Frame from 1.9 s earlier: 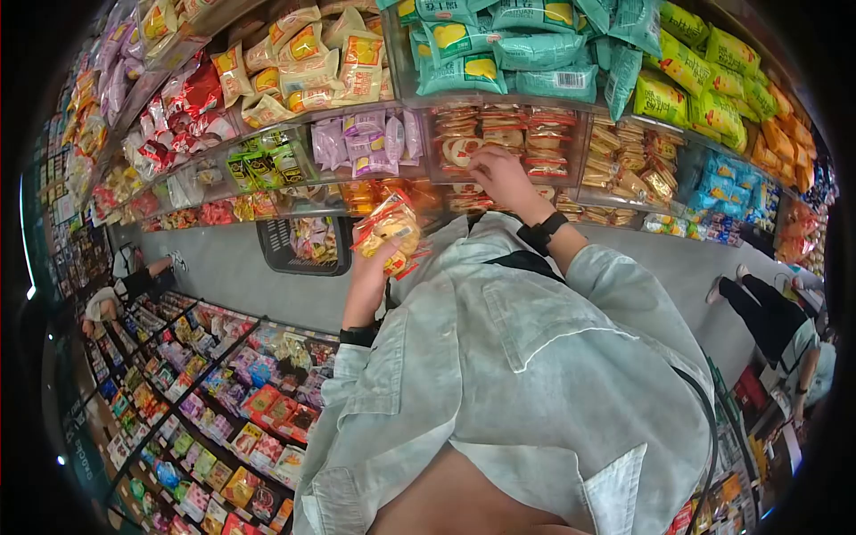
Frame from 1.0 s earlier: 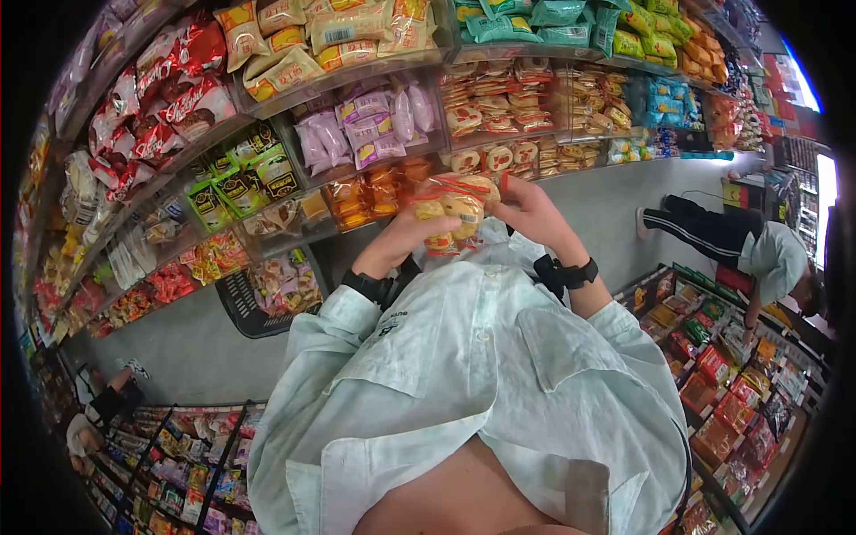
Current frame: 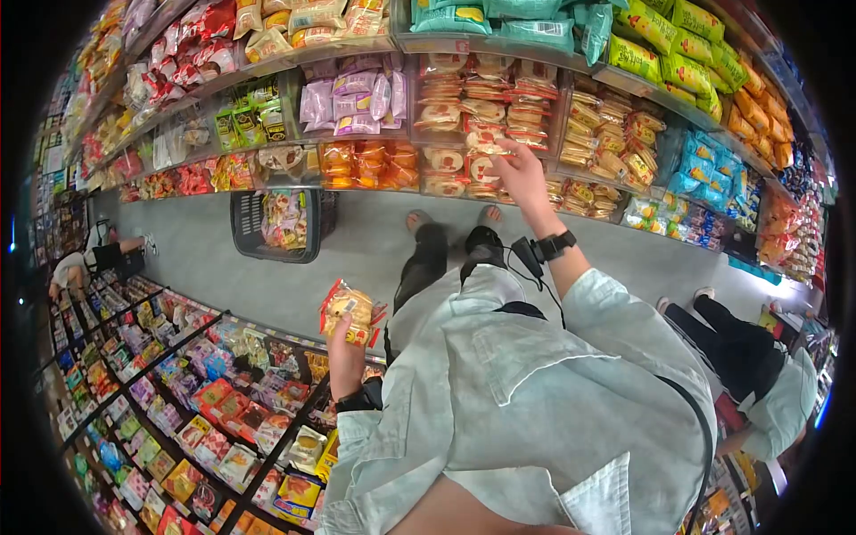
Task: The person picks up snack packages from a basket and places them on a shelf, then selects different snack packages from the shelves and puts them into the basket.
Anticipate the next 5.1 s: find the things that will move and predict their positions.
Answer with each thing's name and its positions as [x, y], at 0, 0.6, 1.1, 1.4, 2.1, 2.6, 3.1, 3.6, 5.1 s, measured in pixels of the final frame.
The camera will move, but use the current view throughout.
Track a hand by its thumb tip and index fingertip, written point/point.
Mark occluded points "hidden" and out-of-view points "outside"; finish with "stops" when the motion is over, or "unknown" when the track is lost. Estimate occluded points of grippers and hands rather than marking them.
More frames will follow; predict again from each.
bunch of red and yellow cracker packs: [350, 314] [363, 343] [425, 357] [469, 350] [571, 325] [527, 245] [394, 154] [407, 149] [418, 132]
round rice cracker pack with red print: hidden hidden hidden [502, 311] [624, 282] [566, 217] [493, 116] [479, 121] [487, 124]
left hand: [345, 312]/[351, 295] [360, 347]/[363, 325] [433, 369]/[433, 336] [473, 356]/[468, 328] [580, 327]/[578, 308] [539, 247]/[539, 226] [393, 150]/[398, 137] [409, 147]/[415, 133] [428, 131]/[436, 128]
right hand: [494, 156]/[498, 143] [485, 183]/[492, 170] [452, 367]/[447, 341] [499, 357]/[503, 326] [636, 310]/[633, 294] [581, 241]/[570, 237] [484, 113]/[482, 124] [469, 95]/[470, 115] [443, 137]/[448, 126]

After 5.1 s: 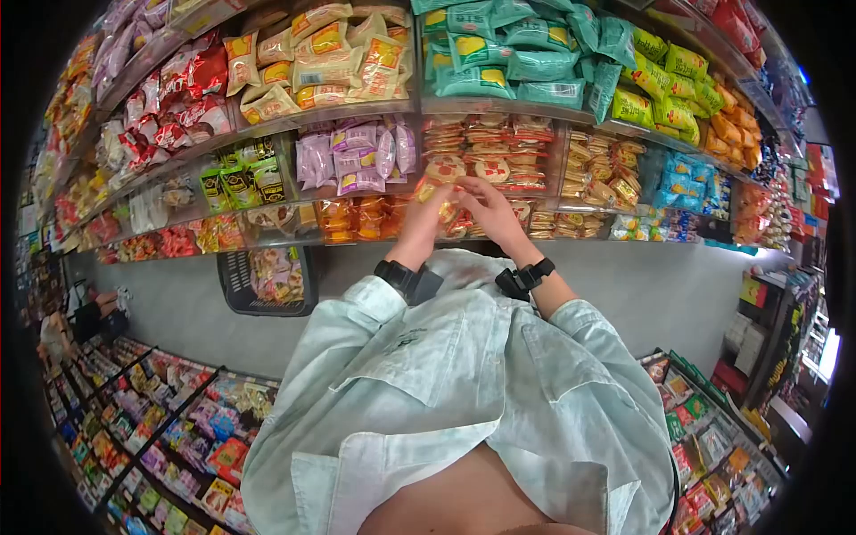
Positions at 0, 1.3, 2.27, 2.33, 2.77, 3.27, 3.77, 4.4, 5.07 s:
yellow rice cracker stick pack: hidden [419, 221] [610, 231] [610, 218] [586, 204] hidden hidden hidden hidden
left hand: [447, 191]/[451, 185] [427, 230]/[431, 210] [567, 264]/[562, 254] [566, 264]/[562, 254] [494, 300]/[493, 291] [383, 362]/[383, 360] [368, 391]/[372, 390] [367, 408]/[373, 409] [280, 355]/[281, 351]
right hand: [461, 195]/[461, 181] [463, 230]/[465, 217] [615, 245]/[619, 225] [618, 235]/[622, 214] [594, 216]/[595, 198] [569, 327]/[572, 330] [478, 286]/[481, 295] [312, 276]/[315, 277] [298, 296]/[305, 297]

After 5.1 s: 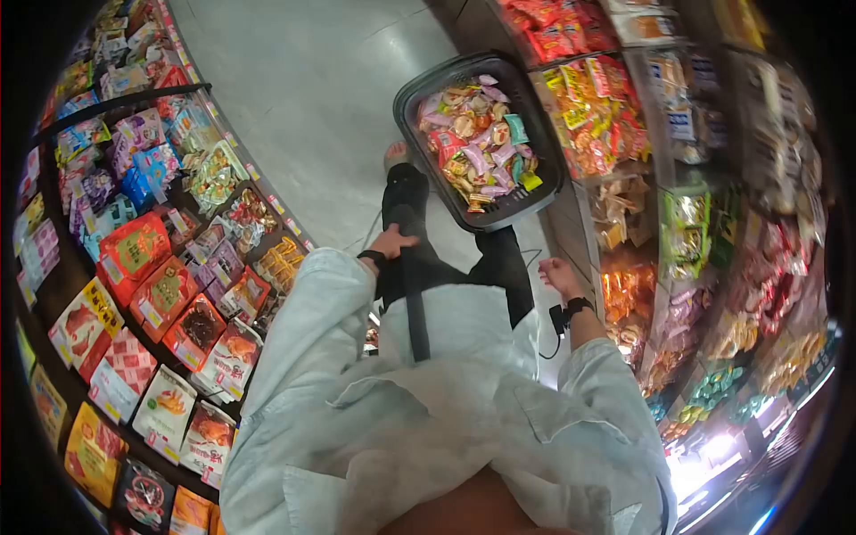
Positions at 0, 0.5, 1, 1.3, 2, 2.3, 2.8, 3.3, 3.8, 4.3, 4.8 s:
handful of assorted rice cracker packs: hidden [450, 167] [456, 180] [463, 192] [489, 220] [480, 220] [485, 209] [481, 206] [479, 214] [478, 215] [488, 208]
left hand: [414, 244]/[398, 225] [420, 231]/[399, 214] [421, 229]/[402, 215] stops
right hand: [541, 262]/[538, 265] [447, 177]/[451, 158] [457, 190]/[454, 170] [466, 199]/[463, 183] [493, 233]/[489, 209] [482, 234]/[480, 207] [487, 222]/[487, 195] [488, 218]/[489, 187] [481, 227]/[483, 197] [479, 227]/[480, 199] [483, 214]/[488, 193]

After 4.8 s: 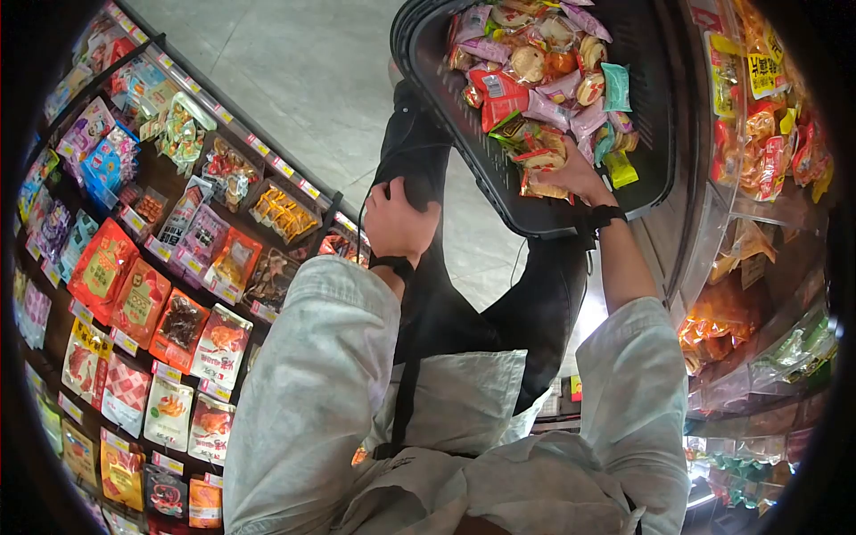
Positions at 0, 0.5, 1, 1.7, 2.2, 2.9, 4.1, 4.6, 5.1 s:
handful of assorted rice cracker packs: [543, 166] [523, 157] [540, 167] [607, 510] outside [509, 529] [627, 486] [638, 474] [624, 472]
round rice cracker pack with red print: hidden hidden hidden hidden hidden [526, 524] [686, 425] [689, 407] [694, 414]
left hand: [428, 204]/[400, 180] [427, 204]/[399, 181] [429, 203]/[401, 179] [409, 155]/[391, 141] [455, 450]/[462, 398] [524, 530]/[532, 522] [685, 433]/[691, 421] [684, 416]/[697, 402] [691, 418]/[699, 412]
right hand: [534, 179]/[546, 137] [520, 175]/[534, 135] [533, 183]/[544, 143] [557, 526]/[635, 483] outside outside/[530, 523] [615, 495]/[628, 483] [632, 480]/[640, 471] [620, 478]/[630, 465]

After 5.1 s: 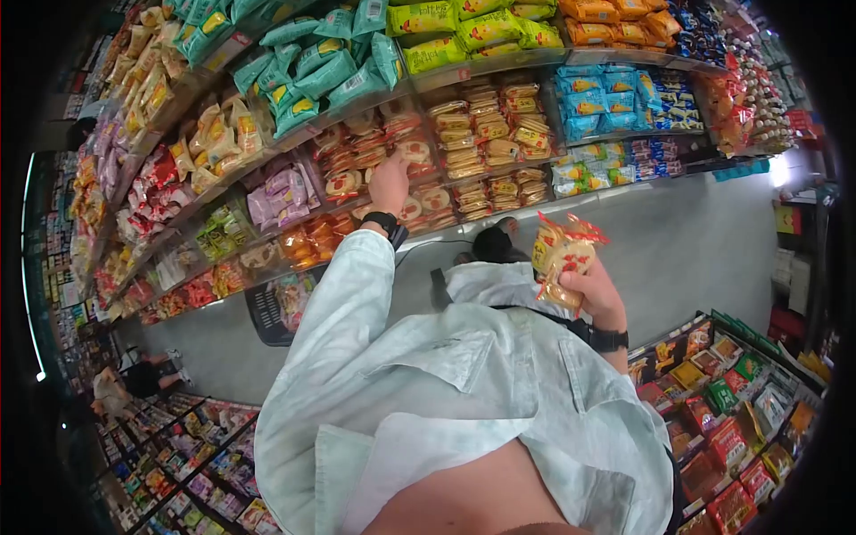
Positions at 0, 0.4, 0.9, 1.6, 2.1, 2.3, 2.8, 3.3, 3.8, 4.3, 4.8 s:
handful of assorted rice cracker packs: [566, 259] [573, 292] [620, 258] [621, 231] [516, 203] [496, 213] [489, 208] [515, 199] [608, 221] [628, 228] [569, 215]
round rice cracker pack with red print: [412, 152] [402, 173] [410, 164] [414, 163] [409, 158] stops
yellow rice cracker stick pack: hidden hidden hidden hidden hidden hidden hidden [481, 199] [490, 152] [497, 147] [497, 147]
left hand: [408, 161]/[401, 151] [394, 183]/[390, 179] [410, 167]/[403, 164] [412, 168]/[402, 163] [402, 166]/[401, 162] [404, 160]/[401, 160] [412, 171]/[411, 156] [481, 199]/[476, 183] [500, 151]/[484, 152] [586, 220]/[582, 199] [530, 241]/[527, 214]
right hand: [561, 276]/[551, 244] [569, 314]/[563, 282] [619, 275]/[606, 244] [621, 244]/[606, 219] [509, 216]/[506, 195] [485, 227]/[490, 207] [476, 216]/[485, 196] [507, 215]/[494, 193] [601, 223]/[593, 204] [623, 230]/[616, 215] [564, 230]/[554, 218]

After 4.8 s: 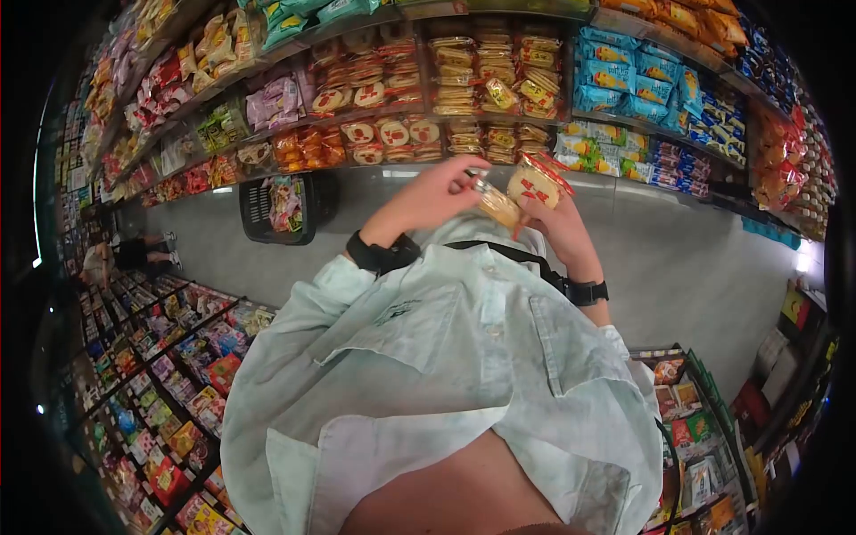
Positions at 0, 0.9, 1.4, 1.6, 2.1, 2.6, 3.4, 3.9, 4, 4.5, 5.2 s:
handful of assorted rice cracker packs: [538, 185] [471, 171] hidden hidden hidden hidden hidden hidden hidden hidden hidden
yellow rice cracker stick pack: [496, 205] [503, 97] [503, 97] [503, 97] [503, 97] [503, 97] [503, 97] [503, 97] [503, 97] [503, 97] hidden
round rice cracker pack with red print: hidden hidden [259, 89] [256, 99] [291, 86] [311, 94] [336, 143] hidden hidden hidden hidden
yellow rice cracker stick pack: hidden hidden [379, 115] [371, 112] [429, 151] [461, 186] [486, 249] [467, 92] [481, 79] [491, 75] [510, 88]
left hand: [479, 198]/[486, 169] [421, 149]/[434, 122] [313, 100]/[309, 91] [298, 109]/[292, 100] [328, 111]/[324, 92] [331, 110]/[324, 89] [475, 253]/[476, 232] [471, 107]/[455, 89] [480, 93]/[467, 73] [477, 90]/[486, 68] [495, 99]/[517, 77]
right hand: [525, 199]/[521, 183] [448, 181]/[466, 164] [360, 132]/[377, 116] [354, 129]/[369, 120] [406, 162]/[420, 158] [441, 206]/[452, 180] [514, 305]/[521, 294] [518, 345]/[516, 347] [529, 343]/[525, 343] [587, 292]/[587, 292] [664, 218]/[660, 220]

